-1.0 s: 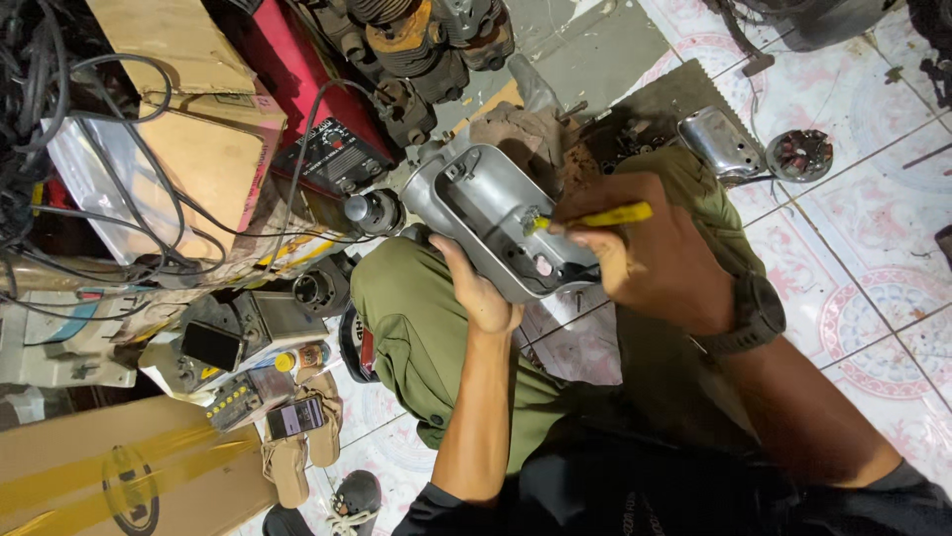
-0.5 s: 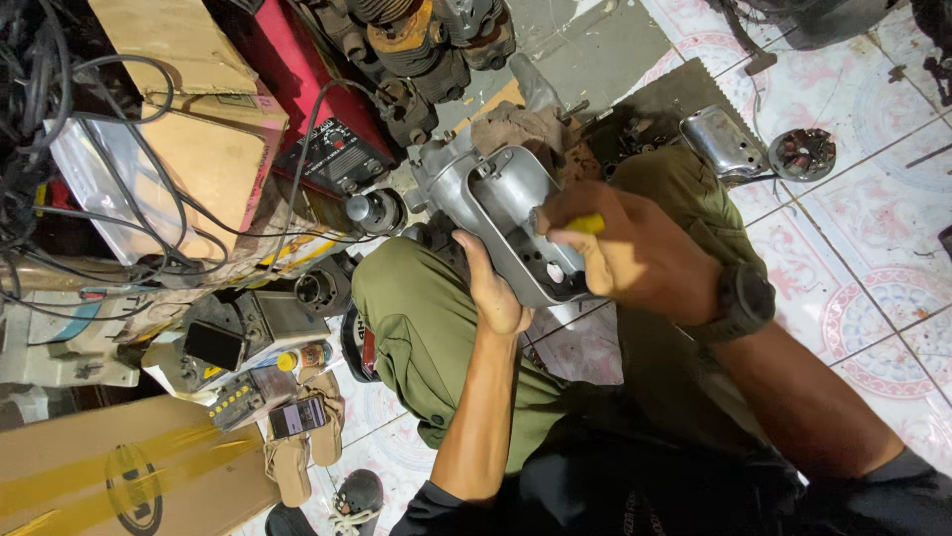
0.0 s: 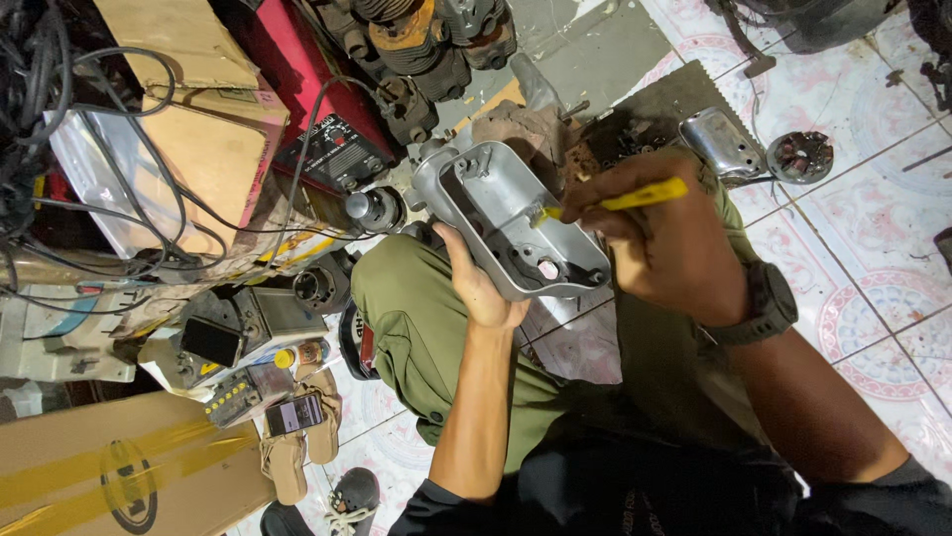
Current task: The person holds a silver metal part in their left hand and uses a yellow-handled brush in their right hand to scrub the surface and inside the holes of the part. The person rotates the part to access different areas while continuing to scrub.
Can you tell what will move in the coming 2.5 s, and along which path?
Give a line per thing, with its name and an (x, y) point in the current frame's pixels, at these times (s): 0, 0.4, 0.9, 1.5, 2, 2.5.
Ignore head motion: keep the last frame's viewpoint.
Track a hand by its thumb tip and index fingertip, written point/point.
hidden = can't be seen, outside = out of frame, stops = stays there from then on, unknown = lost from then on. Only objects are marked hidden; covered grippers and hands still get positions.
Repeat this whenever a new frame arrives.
yellow-handled brush: (613, 201) (598, 203) (617, 233) (640, 237) (623, 241) (663, 201)
left hand: (438, 235)/(489, 190) (433, 235)/(486, 191) (436, 235)/(483, 193) (446, 249)/(502, 197) (450, 259)/(501, 209) (435, 258)/(478, 203)
right hand: (584, 214)/(574, 198) (596, 247)/(577, 225) (596, 234)/(624, 238) (569, 258)/(545, 235) (563, 267)/(517, 230) (637, 187)/(619, 204)

